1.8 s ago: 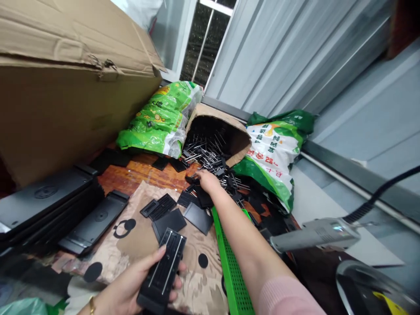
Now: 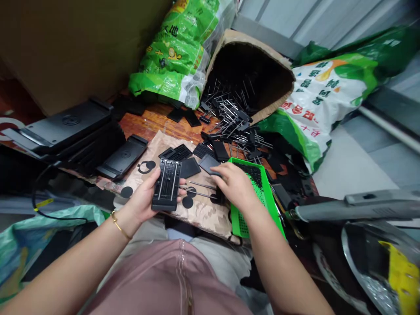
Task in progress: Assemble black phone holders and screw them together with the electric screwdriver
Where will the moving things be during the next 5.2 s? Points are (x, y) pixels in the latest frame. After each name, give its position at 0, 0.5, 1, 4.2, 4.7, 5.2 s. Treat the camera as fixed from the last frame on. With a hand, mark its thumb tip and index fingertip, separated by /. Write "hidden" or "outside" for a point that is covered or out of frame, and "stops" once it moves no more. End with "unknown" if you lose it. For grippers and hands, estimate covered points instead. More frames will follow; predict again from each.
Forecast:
black phone holder base: (167, 185) (168, 186) (181, 201) hidden hidden hidden
black clamp slider with metal rods: (210, 187) (214, 192) (202, 191) (212, 150) stops
left hand: (161, 170)/(182, 178) (166, 172)/(185, 180) (178, 183)/(197, 193) unknown
right hand: (212, 178)/(207, 171) (218, 187)/(220, 177) (214, 184)/(209, 170) (208, 111)/(210, 108) (246, 109)/(249, 110) (237, 149)/(239, 151)

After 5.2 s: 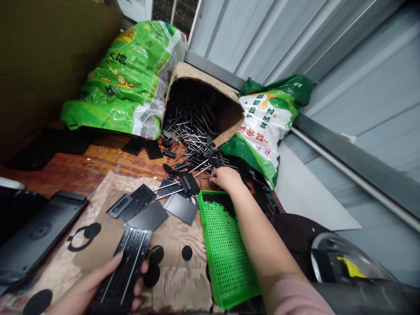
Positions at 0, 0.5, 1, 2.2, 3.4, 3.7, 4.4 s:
black phone holder base: hidden (122, 279) (118, 285) (122, 283) (145, 309) (147, 314) outside
black clamp slider with metal rods: (180, 186) (180, 186) (170, 174) (172, 171) (163, 263) (164, 264) (159, 289)
right hand: (206, 180)/(208, 181) (196, 181)/(196, 177) (172, 179)/(169, 164) (167, 173)/(167, 166) (173, 247)/(163, 230) (173, 249)/(163, 232) (169, 271)/(156, 255)

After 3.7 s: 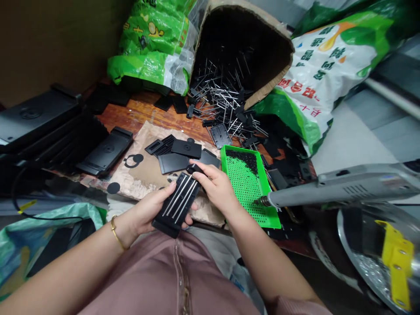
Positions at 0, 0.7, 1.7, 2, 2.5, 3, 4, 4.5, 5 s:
black phone holder base: (175, 206) (172, 214) (169, 217) (169, 218) (170, 218) (170, 219) (172, 174) (181, 215) (182, 221)
black clamp slider with metal rods: (188, 182) (184, 192) (177, 196) (178, 196) (178, 196) (178, 197) (188, 190) (199, 196) (194, 199)
left hand: (176, 183)/(193, 202) (194, 191)/(198, 203) (193, 205)/(192, 205) (193, 199)/(193, 205) (193, 200)/(193, 204) (188, 197)/(193, 204) (159, 162)/(174, 154) (178, 200)/(198, 205) (197, 196)/(202, 210)
right hand: (195, 173)/(187, 161) (191, 183)/(182, 172) (180, 186)/(174, 182) (186, 183)/(174, 176) (186, 183)/(175, 176) (186, 184)/(174, 176) (192, 195)/(188, 187) (208, 188)/(198, 175) (201, 190)/(188, 181)

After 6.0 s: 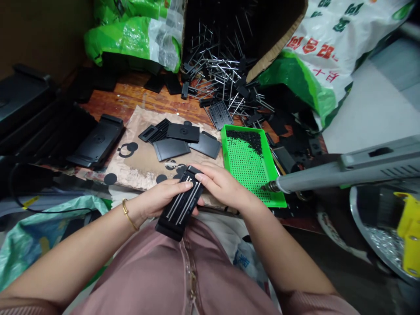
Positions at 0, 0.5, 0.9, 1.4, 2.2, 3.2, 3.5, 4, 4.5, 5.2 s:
black phone holder base: (179, 206) (179, 206) (180, 207) (181, 203) (170, 192) (194, 187) (182, 190) (180, 188) (196, 194) (187, 197)
black clamp slider with metal rods: (188, 183) (188, 184) (189, 185) (190, 179) (172, 166) (204, 187) (202, 190) (202, 184) hidden hidden
black cover plate with round mark: (183, 132) (183, 132) (183, 132) (183, 132) (181, 131) (223, 162) (224, 165) (196, 202) (183, 182) (187, 192)
left hand: (196, 184)/(200, 192) (206, 191)/(199, 193) (204, 193)/(197, 192) (195, 182)/(201, 186) (170, 166)/(187, 175) (198, 186)/(207, 177) (176, 203)/(180, 166) (168, 200)/(173, 173) (183, 186)/(190, 178) (179, 205)/(184, 177)
right hand: (196, 175)/(184, 167) (197, 174)/(184, 166) (197, 175)/(184, 166) (211, 175)/(203, 155) (199, 144)/(197, 133) (237, 161)/(212, 171) (240, 168)/(214, 173) (206, 214)/(204, 187) (187, 210)/(196, 180) (196, 207)/(196, 180)

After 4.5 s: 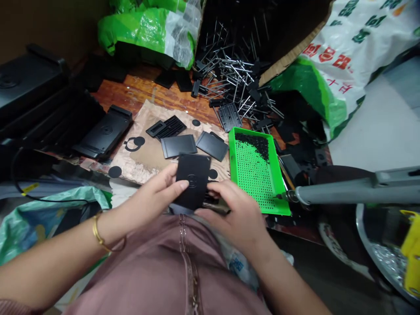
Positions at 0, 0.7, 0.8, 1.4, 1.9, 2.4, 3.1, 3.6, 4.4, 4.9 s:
black phone holder base: (203, 194) (192, 196) (192, 194) (193, 192) (192, 191) (191, 192) (192, 190) (194, 195) (203, 182) (195, 189)
black cover plate with round mark: (191, 181) (193, 192) (193, 190) (194, 187) (193, 187) (192, 186) (193, 185) (195, 192) (203, 183) (197, 186)
left hand: (192, 186)/(199, 178) (184, 204)/(190, 176) (183, 200)/(189, 174) (185, 198)/(191, 174) (185, 199)/(191, 172) (185, 199)/(190, 172) (178, 192)/(187, 174) (186, 196)/(191, 190) (192, 196)/(198, 187) (190, 188)/(195, 185)
right hand: (193, 210)/(205, 180) (200, 208)/(202, 180) (199, 206)/(201, 178) (201, 203)/(201, 176) (201, 203)/(201, 176) (200, 203)/(201, 175) (202, 201)/(204, 182) (204, 197)/(202, 190) (217, 179)/(215, 169) (206, 192)/(206, 188)

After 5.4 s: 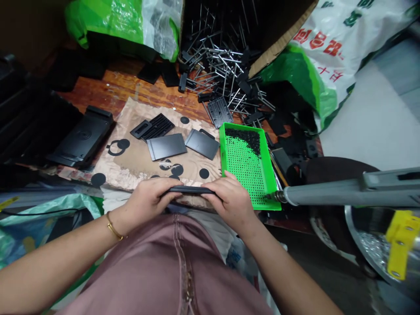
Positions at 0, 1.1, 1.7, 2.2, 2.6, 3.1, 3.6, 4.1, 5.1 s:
black phone holder base: (190, 191) (177, 189) (186, 187) (185, 213) (202, 192) (205, 191) (205, 191) (205, 194) (206, 195)
black cover plate with round mark: (190, 188) (177, 188) (186, 184) (185, 213) (202, 192) (205, 191) (205, 191) (205, 194) (206, 195)
gray electric screwdriver: (358, 191) (358, 191) (358, 191) (358, 191) (371, 161) (386, 203) (366, 195) (418, 174) (365, 159)
left hand: (179, 192)/(183, 186) (178, 190)/(184, 186) (174, 185)/(176, 182) (204, 205)/(205, 208) (206, 177)/(218, 182) (213, 180)/(220, 177) (214, 182)/(221, 179) (217, 185)/(222, 180) (219, 187)/(223, 182)
right hand: (203, 193)/(201, 188) (178, 189)/(185, 192) (202, 191)/(200, 187) (217, 196)/(217, 182) (307, 162)/(418, 154) (359, 203)/(325, 169) (348, 199)/(312, 170) (389, 191)/(307, 136) (333, 173)/(275, 138)

